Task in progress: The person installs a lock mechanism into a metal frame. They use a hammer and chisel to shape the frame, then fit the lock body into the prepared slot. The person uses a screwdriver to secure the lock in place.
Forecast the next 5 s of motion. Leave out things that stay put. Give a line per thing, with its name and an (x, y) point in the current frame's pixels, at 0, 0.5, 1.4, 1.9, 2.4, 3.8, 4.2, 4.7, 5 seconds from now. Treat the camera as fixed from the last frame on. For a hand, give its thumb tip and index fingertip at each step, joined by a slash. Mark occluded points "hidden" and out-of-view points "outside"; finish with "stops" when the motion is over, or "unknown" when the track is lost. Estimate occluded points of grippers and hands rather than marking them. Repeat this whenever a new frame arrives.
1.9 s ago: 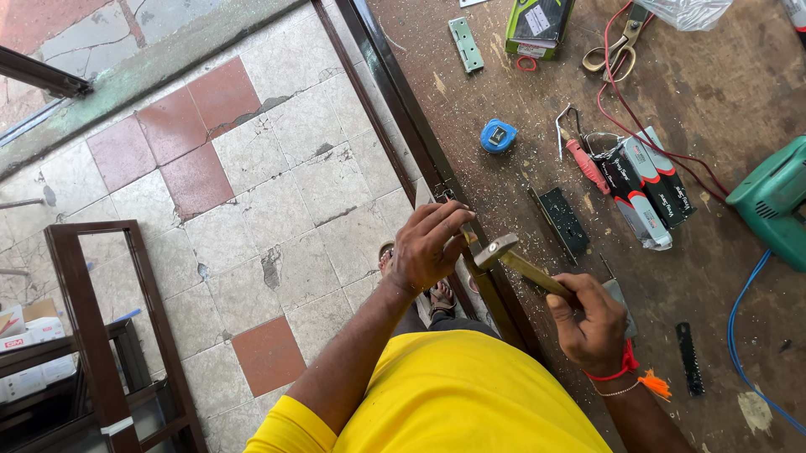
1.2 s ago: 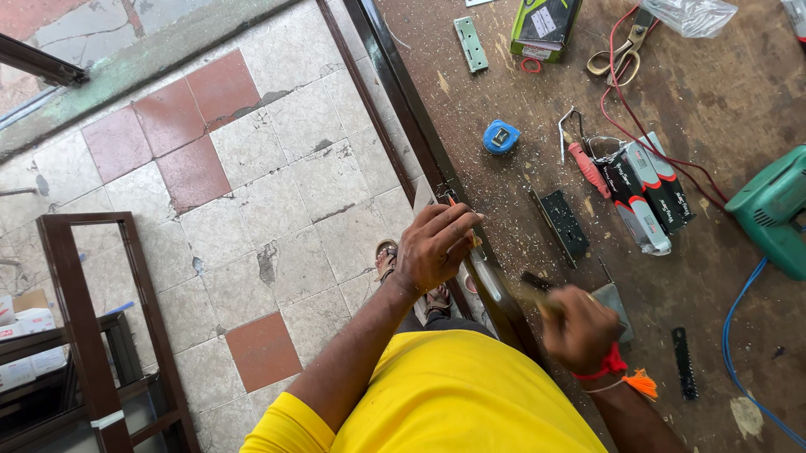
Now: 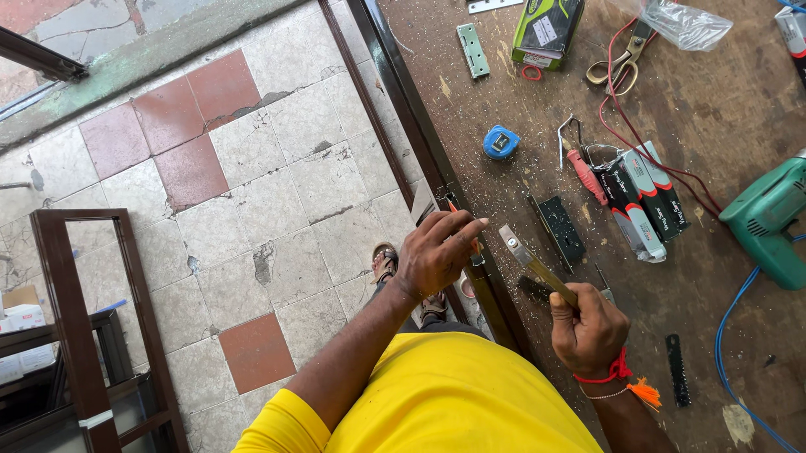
wooden-handled hammer: (538, 268) (537, 268) (522, 277) (534, 296) (534, 291) (523, 263) (561, 292) (541, 272) (538, 272)
right hand: (554, 288)/(563, 291) (552, 290)/(561, 294) (540, 293)/(548, 300) stops

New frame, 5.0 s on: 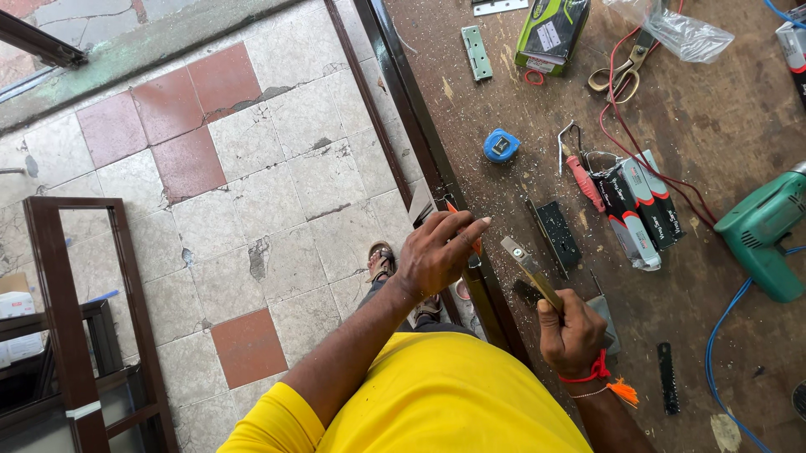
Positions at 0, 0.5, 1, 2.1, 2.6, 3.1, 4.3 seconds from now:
wooden-handled hammer: (534, 273) (538, 299) (535, 288) (574, 287) (587, 238) (584, 242) (546, 231)
flat orange chisel blade: (466, 230) (466, 227) (466, 228) (458, 223) (455, 216) (459, 206) (473, 214)
left hand: (475, 242)/(485, 217) (477, 240)/(484, 215) (476, 242)/(484, 216) (477, 223)/(456, 218) (458, 208)/(447, 185) (480, 215)/(469, 198) (489, 233)/(481, 212)
right hand: (543, 297)/(549, 301) (540, 304)/(544, 309) (539, 296)/(544, 303) (558, 300)/(554, 306) (550, 277)/(548, 285) (549, 281)/(546, 290) (550, 275)/(548, 254)

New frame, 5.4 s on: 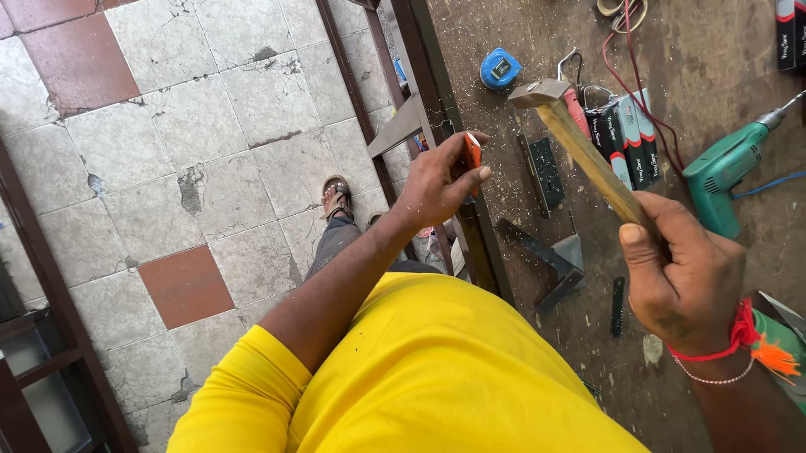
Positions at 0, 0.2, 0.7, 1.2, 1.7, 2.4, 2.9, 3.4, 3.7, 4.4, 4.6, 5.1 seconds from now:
wooden-handled hammer: (589, 159) (595, 154) (599, 154) (600, 153) (555, 156) (550, 148) (507, 53) (502, 14) (484, 20) outside outside (578, 120)
flat orange chisel blade: (472, 156) (471, 160) (466, 154) (469, 159) (454, 167) (424, 87) (428, 84) (433, 83) (427, 81) (421, 73) (426, 110) (470, 190)
left hand: (487, 174)/(481, 148) (488, 158)/(475, 149) (459, 134)/(466, 124) (482, 163)/(482, 137) (439, 188)/(446, 120) (422, 89)/(427, 74) (434, 100)/(426, 90) (434, 95)/(428, 84) (432, 95)/(427, 86) (424, 85)/(419, 78) (431, 130)/(438, 104) (475, 195)/(482, 178)
right hand: (629, 219)/(629, 195) (631, 216)/(636, 192) (634, 221)/(637, 199) (638, 220)/(639, 198) (591, 215)/(589, 201) (584, 205)/(580, 190) (563, 95)/(552, 54) (575, 33)/(555, 23) (563, 19)/(551, 7) outside (611, 57)/(590, 15) (610, 192)/(608, 162)

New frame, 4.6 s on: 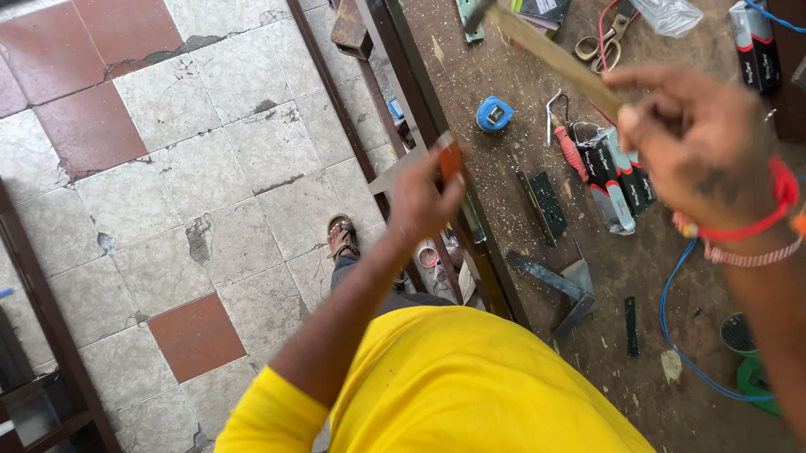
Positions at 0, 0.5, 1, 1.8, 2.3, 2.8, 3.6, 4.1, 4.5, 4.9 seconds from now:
wooden-handled hammer: (558, 60) (595, 165) (597, 187) (563, 280) (581, 295) (565, 275) (589, 310) (568, 286) (571, 287) (553, 288)
flat orange chisel blade: (451, 160) (493, 226) (496, 215) (499, 226) (496, 230) (493, 229) (494, 227) (491, 230) (487, 234) (485, 233)
left hand: (458, 178)/(462, 154) (498, 231)/(505, 216) (493, 224)/(502, 206) (496, 222)/(504, 202) (494, 224)/(504, 201) (494, 223)/(503, 200) (498, 217)/(505, 197) (494, 216)/(500, 199) stops
right hand: (632, 121)/(611, 89) (632, 226)/(625, 199) (617, 261)/(618, 232) (569, 283)/(580, 278) (564, 265)/(583, 269) (569, 271)/(587, 275) (573, 279)/(583, 274) (564, 274)/(581, 276) (575, 281)/(584, 274) (556, 277)/(576, 273)

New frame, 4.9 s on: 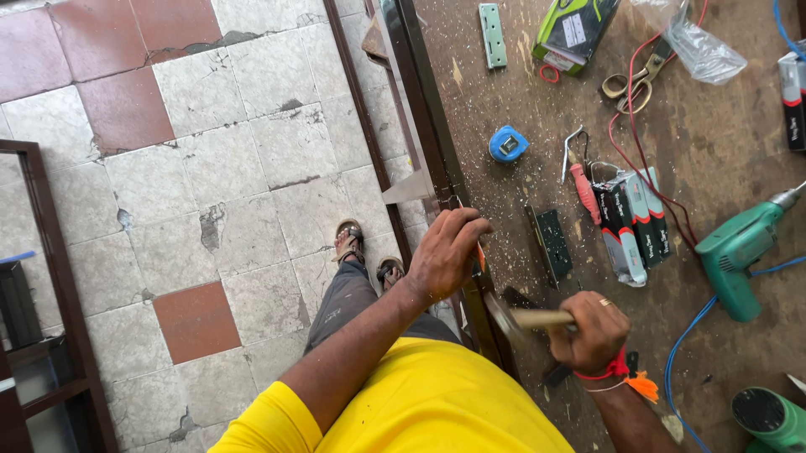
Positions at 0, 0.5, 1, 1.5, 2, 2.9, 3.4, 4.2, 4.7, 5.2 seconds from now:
wooden-handled hammer: (535, 320) (558, 305) (567, 248) (648, 210) (617, 256) stops
flat orange chisel blade: (479, 252) (476, 250) (500, 268) (599, 230) stops
black lock body with metal faceplate: (550, 245) (550, 245) (550, 245) (550, 245) (594, 238) (485, 282) (494, 281) (513, 284) stops
long dark brown metal frame: (466, 254) (466, 254) (466, 254) (466, 254) (466, 254) (476, 269) (485, 272) (503, 280) (505, 283) (504, 287)
left hand: (476, 239)/(486, 222) (483, 245)/(487, 228) (526, 292)/(532, 254) (347, 237)/(353, 230) (329, 225)/(335, 208) (448, 244)/(487, 209) (474, 248)/(489, 238) (481, 238)/(501, 230) (479, 224)/(503, 224) (482, 234)/(498, 223)
right hand: (537, 308)/(562, 307) (545, 293)/(561, 297) (546, 277)/(547, 271) (627, 239)/(655, 230) (567, 248)/(590, 238) (487, 291)/(501, 271) (478, 303)/(496, 276) (508, 293)/(531, 284) stops

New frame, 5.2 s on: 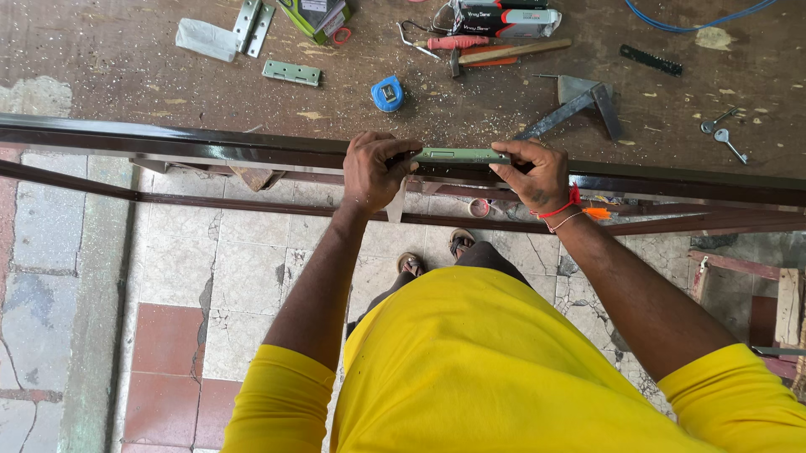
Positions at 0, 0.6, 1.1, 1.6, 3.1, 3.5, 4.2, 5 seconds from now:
black lock body with metal faceplate: (461, 156) (457, 159) (459, 159) (451, 200) (443, 197) (443, 185) (448, 174) (446, 167)
long dark brown metal frame: (461, 167) (457, 170) (459, 164) (441, 109) (437, 112) (445, 103) (454, 94) (460, 112)
left hand: (420, 163)/(418, 145) (421, 162)/(419, 147) (422, 160)/(422, 146) (407, 200)/(410, 185) (410, 195)/(396, 184) (419, 186)/(410, 168) (424, 180)/(413, 163) (415, 173)/(413, 153)
right hand: (491, 165)/(495, 146) (492, 167)/(496, 147) (486, 181)/(490, 158) (480, 197)/(481, 172) (477, 205)/(483, 194) (477, 194)/(487, 187) (466, 183)/(475, 167) (464, 176)/(474, 163)

